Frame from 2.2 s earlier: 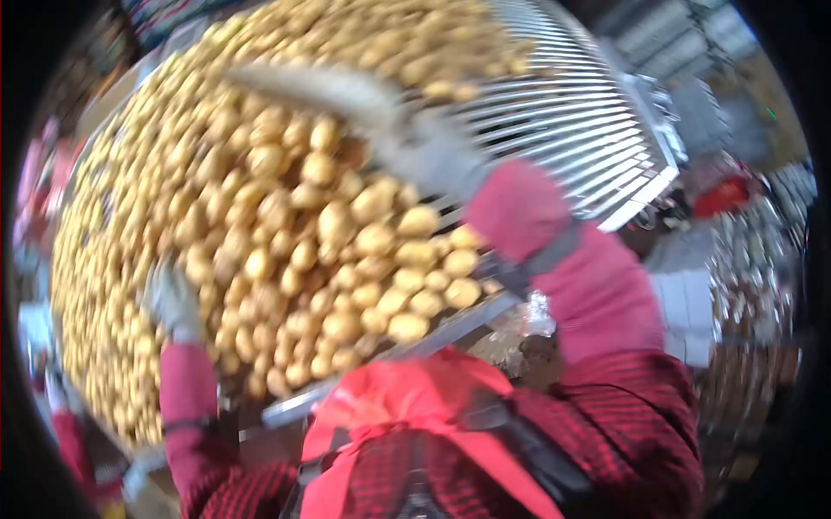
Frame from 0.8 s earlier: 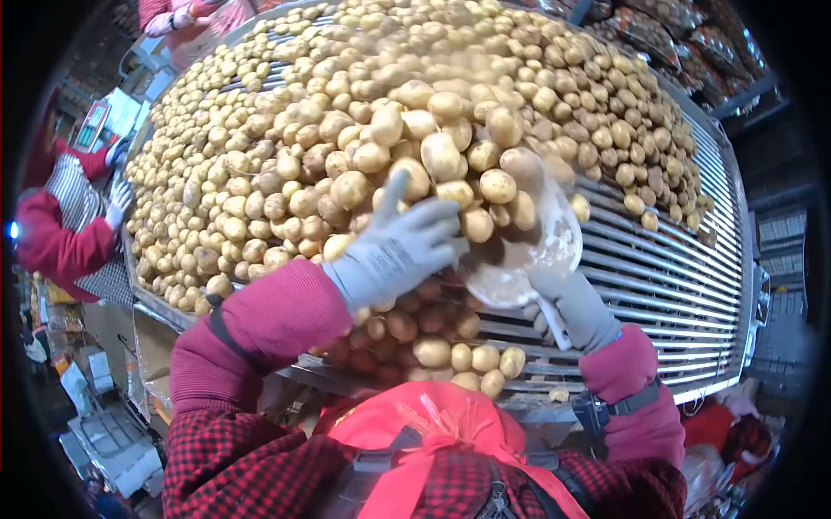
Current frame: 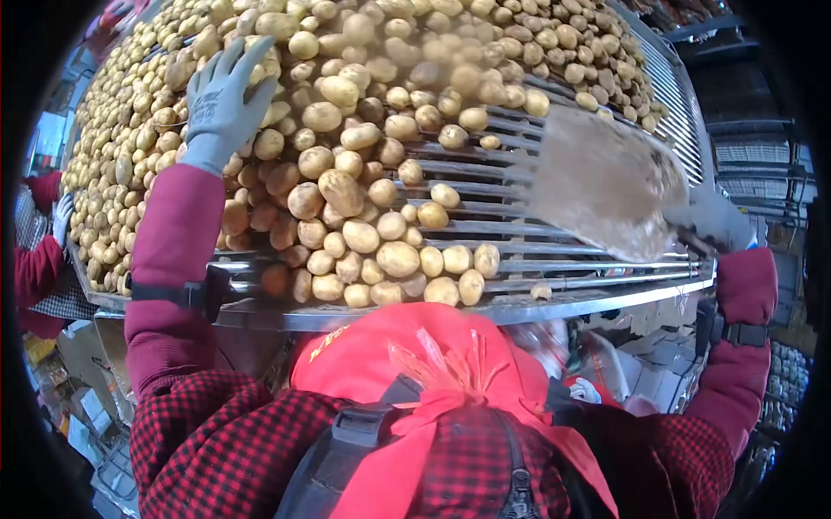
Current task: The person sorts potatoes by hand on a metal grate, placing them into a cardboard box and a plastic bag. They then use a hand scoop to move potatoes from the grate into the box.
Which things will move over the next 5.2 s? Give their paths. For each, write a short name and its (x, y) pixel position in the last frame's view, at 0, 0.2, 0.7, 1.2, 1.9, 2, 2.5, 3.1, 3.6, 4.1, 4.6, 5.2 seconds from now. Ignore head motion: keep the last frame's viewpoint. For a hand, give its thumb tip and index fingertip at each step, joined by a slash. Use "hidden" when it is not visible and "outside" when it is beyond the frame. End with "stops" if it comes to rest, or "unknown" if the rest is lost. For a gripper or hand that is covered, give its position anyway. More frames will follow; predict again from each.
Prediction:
metal hand scoop: (608, 184) (583, 255) (443, 251) (272, 107) (572, 21) (613, 137) (583, 144) (549, 121) stops
left hand: (265, 80)/(271, 38) (318, 168)/(320, 113) (369, 282)/(364, 233) (220, 92)/(196, 44) (193, 61)/(179, 41) (182, 102)/(165, 75) (211, 275)/(183, 250) (212, 277)/(188, 247) (176, 236)/(168, 216) (112, 153)/(111, 142) (119, 138)/(114, 137) (172, 49)/(172, 34)
right hand: (670, 210)/(664, 212) (655, 278)/(652, 266) (456, 275)/(450, 287) (278, 111)/(293, 144) (571, 100)/(579, 114) (588, 182)/(587, 188) (564, 157)/(544, 154) (433, 212)/(431, 202) (196, 175)/(196, 159) (163, 134)/(160, 120) (161, 133)/(161, 121) (162, 95)/(153, 84)

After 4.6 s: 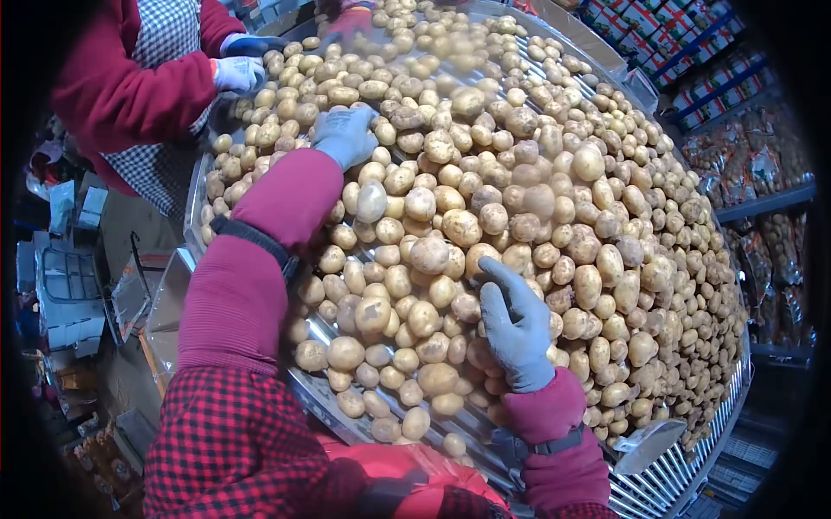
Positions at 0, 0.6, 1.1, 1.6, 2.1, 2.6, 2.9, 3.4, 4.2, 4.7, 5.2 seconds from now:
handful of small potatoes: hidden (535, 267) (544, 268) (535, 269) (540, 270) (544, 263) (555, 273) (545, 265) (546, 268) (546, 264) (519, 256)
potato: hidden hidden hidden hidden hidden hidden hidden hidden hidden (556, 135) (381, 256)
left hand: (373, 135)/(365, 122) (523, 146)/(528, 119) (402, 120)/(397, 95) (450, 127)/(453, 114) (453, 104)/(451, 86) (565, 194)/(572, 169) (529, 118)/(532, 92) (515, 130)/(504, 103) (583, 160)/(598, 139) (568, 154)/(568, 121) (394, 283)/(367, 229)
right hand: (486, 289)/(487, 263) (529, 264)/(525, 225) (536, 270)/(536, 226) (529, 267)/(528, 224) (534, 267)/(534, 222) (547, 259)/(564, 212) (575, 253)/(555, 214) (554, 252)/(545, 212) (537, 270)/(553, 217) (533, 264)/(561, 213) (505, 257)/(533, 216)

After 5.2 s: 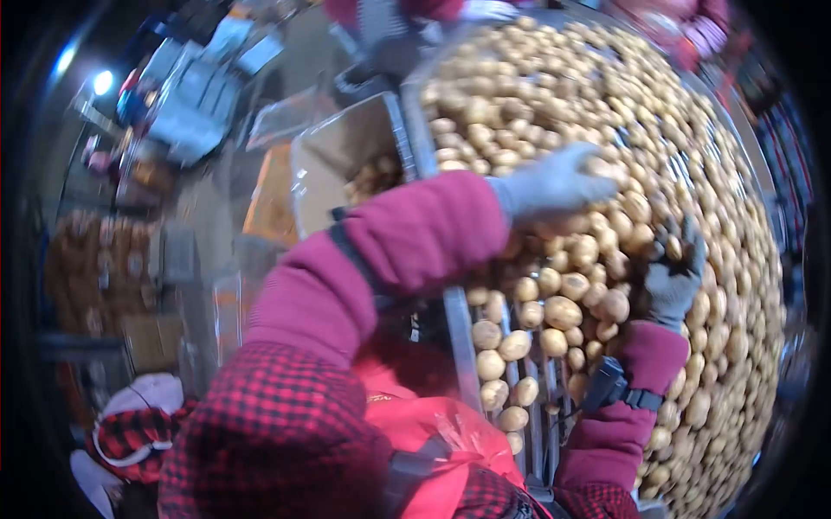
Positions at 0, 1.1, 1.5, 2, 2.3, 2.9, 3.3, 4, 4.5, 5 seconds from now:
handful of small potatoes: (673, 247) (670, 246) (668, 245) (672, 246) (673, 247) (673, 245) (671, 243) (672, 242) (667, 243) (682, 281)
left hand: (608, 190)/(592, 156) (227, 307)/(215, 289) (489, 331)/(523, 307) (580, 180)/(607, 159) (552, 109)/(547, 77) (569, 159)/(589, 150) (581, 142)/(589, 121) (347, 261)/(340, 218) (303, 205)/(284, 174) (556, 355)/(603, 352)
right hand: (663, 243)/(694, 220) (654, 241)/(663, 222) (692, 233)/(680, 211) (681, 240)/(689, 216) (680, 240)/(689, 215) (670, 242)/(696, 218) (661, 242)/(691, 214) (682, 238)/(689, 214) (682, 236)/(681, 214) (708, 280)/(704, 248)

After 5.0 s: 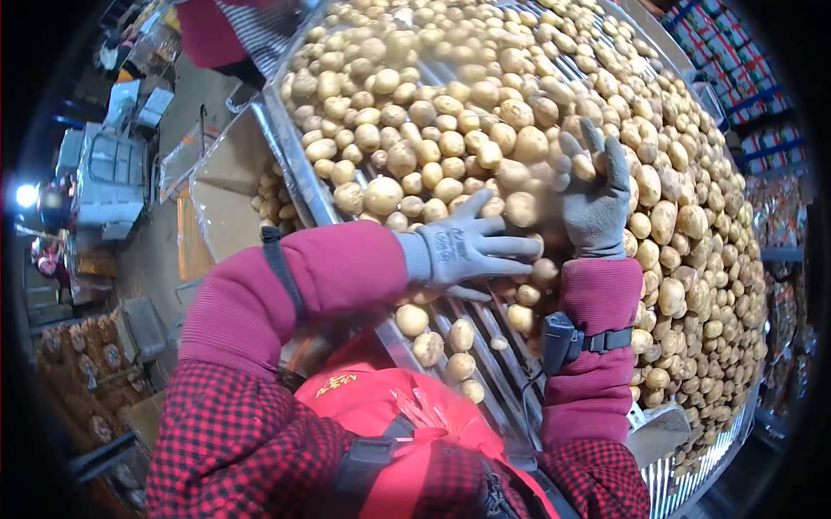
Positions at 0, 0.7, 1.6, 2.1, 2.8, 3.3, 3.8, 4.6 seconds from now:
handful of small potatoes: (583, 167) (627, 180) (620, 175) (620, 173) (618, 172) (634, 161) (624, 157) (613, 171)
blemished potato: hidden hidden hidden hidden (357, 202) (213, 337) hidden hidden
left hand: (476, 289)/(524, 270) (467, 144)/(490, 128) (522, 109)/(553, 97) (504, 153)/(517, 126) (348, 205)/(362, 177) (203, 340)/(212, 324) (261, 370)/(254, 364) (380, 171)/(384, 146)
right hand: (613, 155)/(598, 125) (658, 167)/(625, 137) (599, 182)/(635, 144) (613, 180)/(633, 138) (635, 159)/(625, 130) (644, 150)/(624, 125) (635, 146)/(622, 123) (648, 165)/(622, 136)

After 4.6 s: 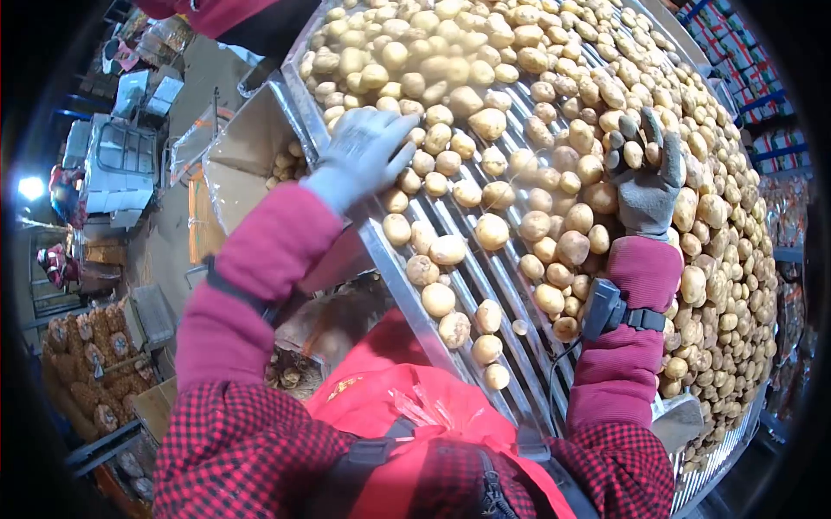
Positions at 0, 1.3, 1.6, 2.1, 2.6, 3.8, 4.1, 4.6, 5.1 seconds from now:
handful of small potatoes: (640, 154) (610, 369) (620, 402) (629, 409) (676, 372) (638, 235) stops
left hand: (409, 145)/(413, 120) (422, 201)/(428, 181) (511, 314)/(537, 302) (536, 180)/(534, 172) (656, 317)/(691, 285) (561, 65)/(560, 45) (543, 24)/(540, 1) (545, 102)/(550, 91) (528, 47)/(530, 33)
right hand: (674, 150)/(648, 121) (654, 359)/(639, 309) (653, 402)/(654, 358) (667, 401)/(666, 361) (710, 370)/(710, 326) (628, 221)/(648, 192) (626, 222)/(647, 191) (629, 220)/(648, 189) (619, 226)/(647, 192)

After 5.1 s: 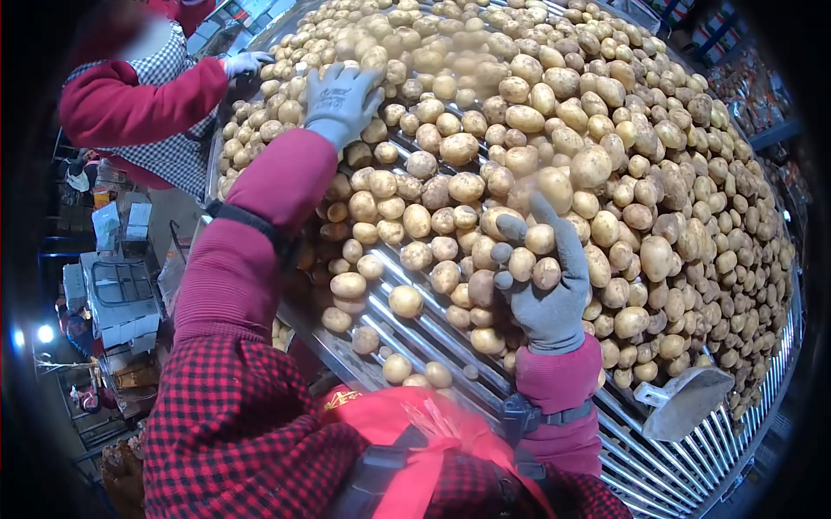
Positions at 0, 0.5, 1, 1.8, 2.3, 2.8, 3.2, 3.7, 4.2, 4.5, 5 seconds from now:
handful of small potatoes: (536, 258) (536, 257) (536, 255) (526, 250) (523, 245) (547, 263) stops
left hand: (377, 93)/(376, 77) (442, 156)/(435, 147) (427, 100)/(428, 84) (445, 112)/(438, 102) (463, 113)/(457, 87) (588, 113)/(590, 86) (541, 71)/(535, 63) (524, 73)/(525, 57) (432, 118)/(444, 104) (421, 80)/(423, 65) (571, 190)/(576, 179)
right hand: (509, 260)/(534, 202) (507, 258)/(533, 200) (513, 257)/(530, 198) (502, 249)/(523, 194) (511, 241)/(522, 189) (585, 227)/(549, 193) (583, 229)/(544, 195) (566, 231)/(537, 194) (566, 234)/(540, 198) (565, 235)/(539, 199) (577, 232)/(540, 200)

